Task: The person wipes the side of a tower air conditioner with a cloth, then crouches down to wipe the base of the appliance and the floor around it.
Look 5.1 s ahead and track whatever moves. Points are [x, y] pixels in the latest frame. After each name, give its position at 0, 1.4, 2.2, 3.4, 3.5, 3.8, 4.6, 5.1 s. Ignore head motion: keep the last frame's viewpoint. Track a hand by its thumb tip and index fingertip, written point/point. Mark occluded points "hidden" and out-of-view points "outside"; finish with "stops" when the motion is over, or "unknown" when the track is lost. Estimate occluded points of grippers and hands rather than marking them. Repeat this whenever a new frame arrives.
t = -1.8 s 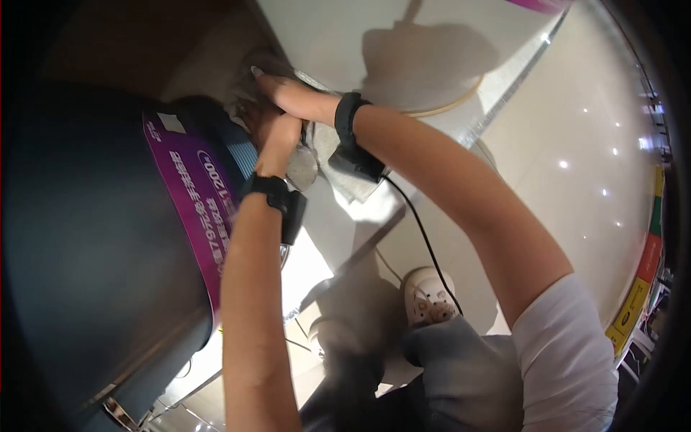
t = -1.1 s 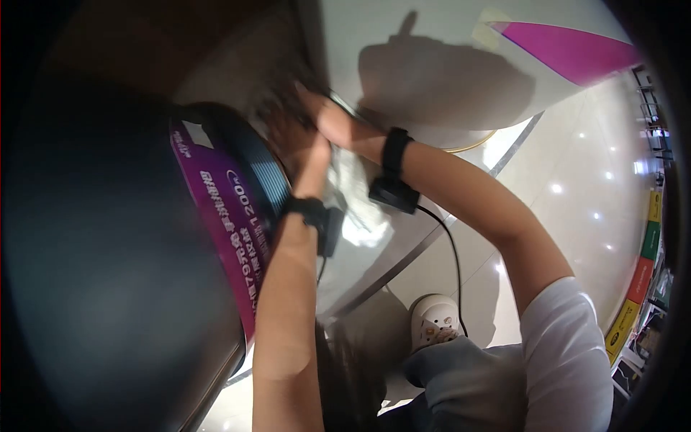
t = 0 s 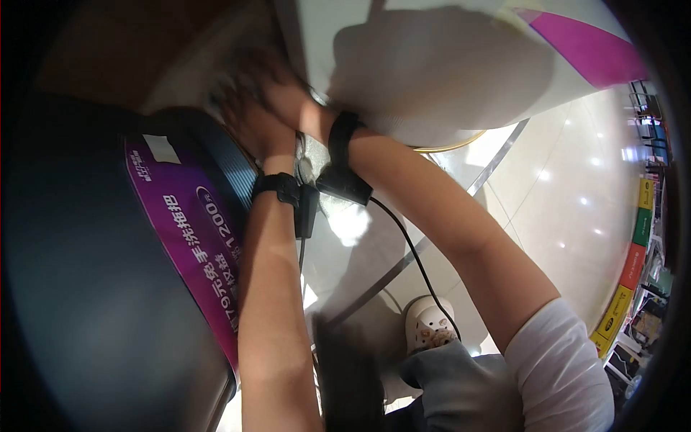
light gray cleaning cloth: [310, 153] [317, 299] [355, 246] [344, 274] [334, 276] [360, 226] [420, 188] [377, 203]
left hand: [258, 98]/[240, 80] [317, 345]/[313, 323] [360, 302]/[345, 269] [345, 330]/[334, 299] [341, 335]/[329, 306] [354, 280]/[334, 243] [404, 237]/[404, 197] [368, 258]/[350, 224]
right hand: [253, 76]/[248, 58] [362, 321]/[333, 331] [398, 268]/[371, 244] [382, 296]/[355, 273] [374, 297]/[344, 276] [387, 219]/[359, 197] [436, 213]/[431, 177] [393, 211]/[368, 188]

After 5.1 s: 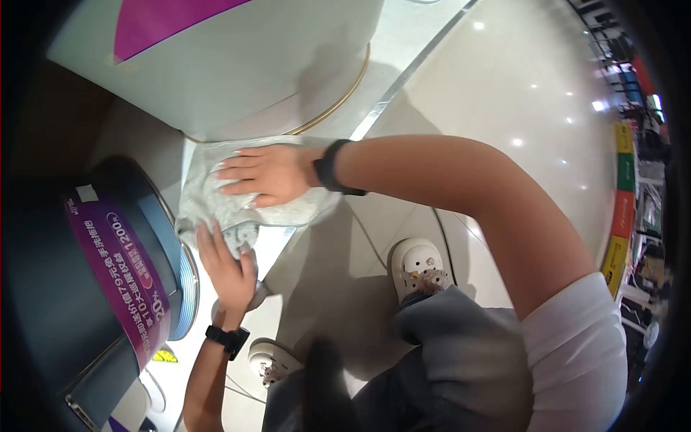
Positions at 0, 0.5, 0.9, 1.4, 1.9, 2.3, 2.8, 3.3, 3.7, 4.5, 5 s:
light gray cleaning cloth: [238, 200] [224, 240] [318, 166] [297, 188] [264, 236] [372, 103] [364, 99] [392, 56] [313, 180] [367, 115] [279, 238]
left hand: [243, 250]/[215, 222] [236, 295]/[212, 265] [314, 231]/[312, 198] [289, 255]/[299, 233] [271, 289]/[271, 278] [347, 177]/[363, 143] [355, 173]/[369, 131] [397, 126]/[409, 86] [297, 242]/[307, 220] [346, 178]/[351, 155] [283, 305]/[280, 303]
right hand: [254, 204]/[224, 189] [216, 235]/[191, 224] [344, 169]/[314, 148] [338, 181]/[304, 181] [300, 243]/[256, 234] [408, 99]/[397, 76] [371, 69]/[385, 48] [403, 33]/[412, 20] [313, 200]/[312, 162] [398, 118]/[376, 89] [295, 281]/[273, 278]

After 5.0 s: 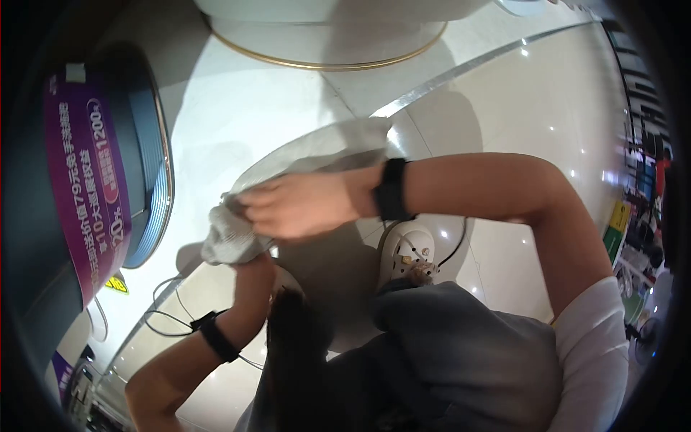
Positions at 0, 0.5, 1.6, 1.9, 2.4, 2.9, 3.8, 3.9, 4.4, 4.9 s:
light gray cleaning cloth: [281, 178] [312, 129] [287, 139] [259, 103] [257, 121] [276, 142] [251, 119] [247, 115] [216, 127] [202, 122]
left hand: [260, 254]/[257, 251] [288, 192]/[280, 171] [277, 203]/[254, 164] [225, 89]/[205, 65] [230, 124]/[211, 94] [258, 178]/[256, 141] [246, 135]/[245, 101] [218, 105]/[213, 81] [173, 62]/[168, 51] [175, 53]/[170, 44]
right hand: [289, 233]/[265, 223] [347, 142]/[319, 109] [333, 222]/[303, 193] [302, 163]/[276, 146] [315, 184]/[287, 177] [334, 208]/[303, 192] [310, 171]/[275, 149] [283, 142]/[257, 115] [229, 103]/[215, 74] [203, 94]/[203, 70]

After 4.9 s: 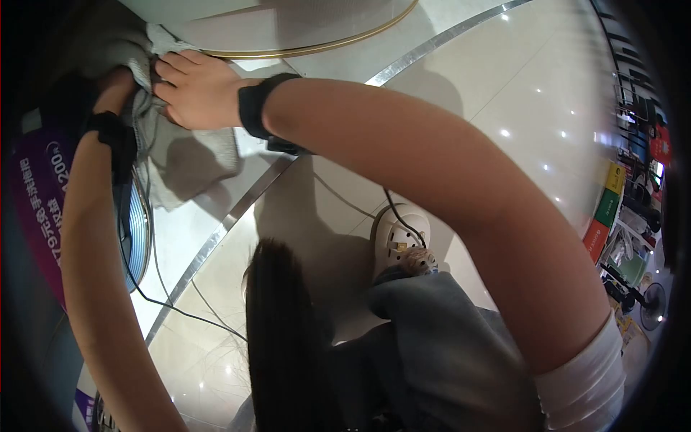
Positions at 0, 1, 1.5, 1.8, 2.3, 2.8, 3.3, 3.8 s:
light gray cleaning cloth: [173, 135] [360, 86] [272, 125] [254, 122] [281, 108] [297, 159] [196, 118] [128, 368]
left hand: [135, 69]/[130, 60] [305, 177]/[332, 137] [261, 195]/[248, 148] [199, 121]/[189, 83] [199, 135]/[171, 81] [192, 106]/[210, 75] [120, 100]/[123, 62] [64, 334]/[18, 243]
right hand: [164, 111]/[161, 86] [389, 85]/[394, 44] [316, 162]/[298, 107] [321, 147]/[308, 84] [321, 80]/[322, 75] [321, 35]/[269, 86] [253, 147]/[266, 106] unknown

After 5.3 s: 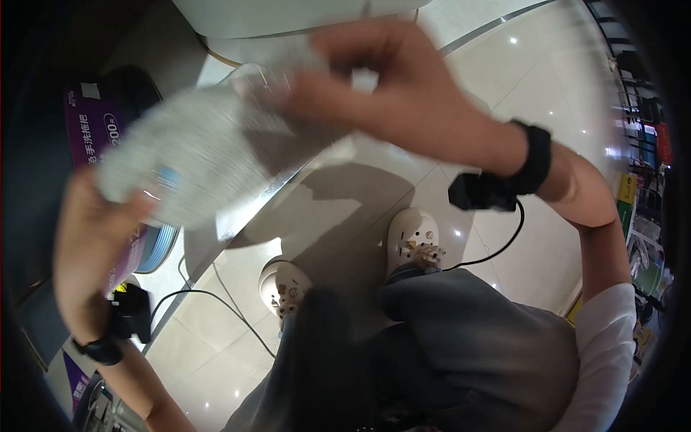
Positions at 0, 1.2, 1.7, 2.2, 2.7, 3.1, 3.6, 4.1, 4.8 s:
light gray cleaning cloth: [221, 146] [212, 109] [245, 90] [223, 106] [170, 69] [227, 117] hidden hidden [232, 158]
left hand: [153, 185]/[155, 165] [241, 151]/[209, 113] [287, 123]/[256, 89] [260, 139]/[234, 112] [204, 97]/[189, 76] [255, 158]/[232, 111] [174, 33]/[167, 30] [169, 37]/[163, 30] [258, 194]/[229, 156]
right hand: [275, 98]/[305, 101] [249, 135]/[235, 108] [313, 101]/[288, 72] [253, 138]/[220, 109] [193, 97]/[183, 88] [243, 149]/[226, 117] [171, 52]/[171, 52] [155, 47]/[160, 35] [283, 191]/[246, 166]

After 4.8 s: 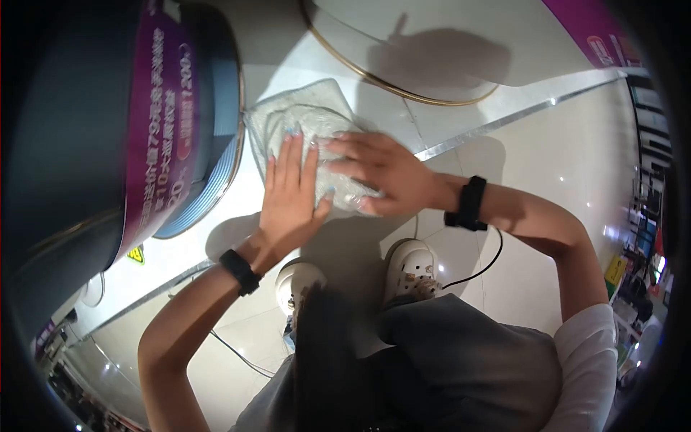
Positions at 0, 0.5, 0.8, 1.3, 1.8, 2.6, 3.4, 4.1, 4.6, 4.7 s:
light gray cleaning cloth: [313, 146] [214, 254] [219, 241] [264, 222] [235, 218] [155, 300] [144, 299] [131, 313] [142, 302] [136, 302]
left hand: [323, 192]/[308, 143] [228, 295]/[205, 266] [231, 289]/[203, 257] [252, 276]/[248, 240] [256, 251]/[239, 232] [168, 307]/[152, 299] [157, 309]/[137, 300] [144, 317]/[121, 312] [166, 314]/[138, 305] [161, 313]/[132, 304]
right hand: [360, 200]/[333, 163] [249, 272]/[205, 268] [263, 257]/[220, 252] [317, 243]/[269, 230] [291, 256]/[252, 230] [184, 313]/[155, 307] [167, 302]/[146, 301] [142, 311]/[128, 311] [167, 303]/[144, 306] [161, 304]/[141, 309]

